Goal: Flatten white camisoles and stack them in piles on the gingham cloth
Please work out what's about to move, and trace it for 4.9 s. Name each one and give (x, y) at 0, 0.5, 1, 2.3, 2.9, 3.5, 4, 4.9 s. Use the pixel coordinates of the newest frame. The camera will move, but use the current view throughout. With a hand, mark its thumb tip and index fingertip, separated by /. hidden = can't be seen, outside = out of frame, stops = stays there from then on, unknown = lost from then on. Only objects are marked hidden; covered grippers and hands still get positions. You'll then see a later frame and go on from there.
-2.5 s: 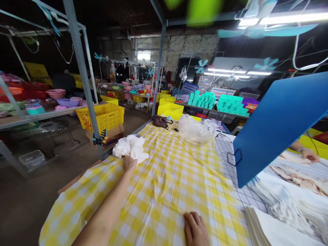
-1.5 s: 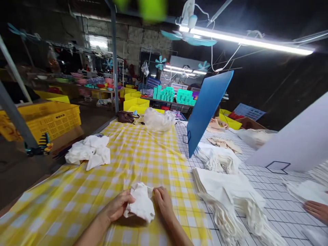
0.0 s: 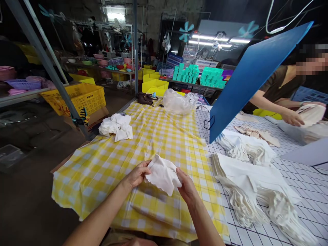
white camisole with scalloped hem: (163, 174) (166, 182) (170, 184) (168, 179) (168, 180) (170, 180) (168, 181) (158, 187)
left hand: (151, 173)/(157, 164) (153, 172)/(155, 167) (161, 172)/(161, 173) (154, 165)/(151, 166) (153, 166)/(151, 168) (156, 165)/(158, 165) (162, 165)/(163, 165) (126, 172)/(125, 173)
right hand: (176, 168)/(173, 170) (179, 171)/(178, 173) (184, 176)/(183, 175) (182, 178)/(180, 181) (183, 179)/(182, 179) (182, 180)/(180, 181) (178, 184)/(177, 179) (187, 187)/(186, 184)

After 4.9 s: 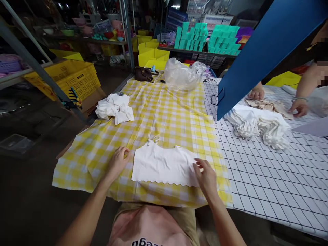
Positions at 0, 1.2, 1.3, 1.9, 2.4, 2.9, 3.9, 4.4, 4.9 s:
white camisole with scalloped hem: (165, 166) (168, 166) (174, 166) (179, 171) (177, 168) (189, 171) (194, 159) (193, 162) (182, 162)
left hand: (131, 155)/(131, 155) (146, 161)/(147, 159) (155, 163)/(156, 161) (176, 162)/(176, 166) (172, 149)/(171, 156) (168, 158)/(166, 160) (178, 132)/(179, 123) (175, 173)/(172, 163) (173, 145)/(169, 147)
right hand: (194, 165)/(193, 162) (176, 175)/(179, 166) (162, 182)/(164, 167) (190, 157)/(184, 167) (184, 165)/(179, 166) (201, 160)/(200, 159) (212, 148)/(211, 147) (203, 184)/(205, 184) (183, 187)/(180, 185)

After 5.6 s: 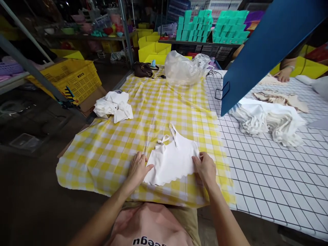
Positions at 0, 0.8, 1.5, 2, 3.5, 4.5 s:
white camisole with scalloped hem: (172, 161) (178, 169) (191, 171) stops
left hand: (151, 165)/(147, 163) (161, 165)/(161, 162) (167, 163)/(164, 173) (168, 165)/(164, 175) stops
right hand: (195, 157)/(197, 155) (185, 165)/(183, 164) (169, 161)/(165, 163) (168, 163)/(165, 165) (169, 164)/(168, 165) (170, 163)/(169, 164)

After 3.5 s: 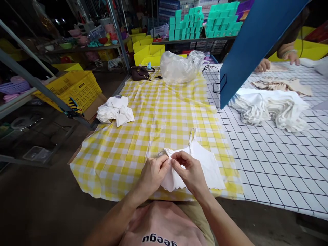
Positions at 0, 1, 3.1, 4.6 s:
white camisole with scalloped hem: (195, 164) (195, 166) (178, 168) (179, 173)
left hand: (170, 160)/(165, 172) (170, 160)/(167, 171) (147, 166)/(146, 164) (151, 156)/(157, 147)
right hand: (172, 160)/(171, 161) (172, 158)/(171, 160) (234, 174)/(233, 178) (208, 168)/(210, 171)

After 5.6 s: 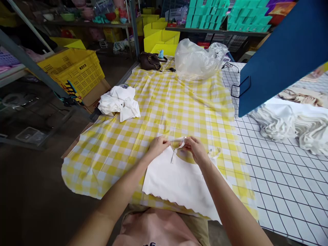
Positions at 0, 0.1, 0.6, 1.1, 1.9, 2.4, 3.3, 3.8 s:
left hand: (170, 143)/(166, 149) (170, 143)/(167, 148) (174, 161)/(174, 159) (172, 164)/(171, 167) (171, 164)/(170, 166) (157, 164)/(155, 157) (147, 175)/(153, 166) (144, 176)/(152, 178)
right hand: (184, 138)/(186, 142) (184, 138)/(186, 141) (185, 138)/(186, 135) (189, 146)/(185, 144) (215, 169)/(211, 168) (224, 185)/(229, 183) (232, 220)/(228, 210) (228, 221)/(220, 210)

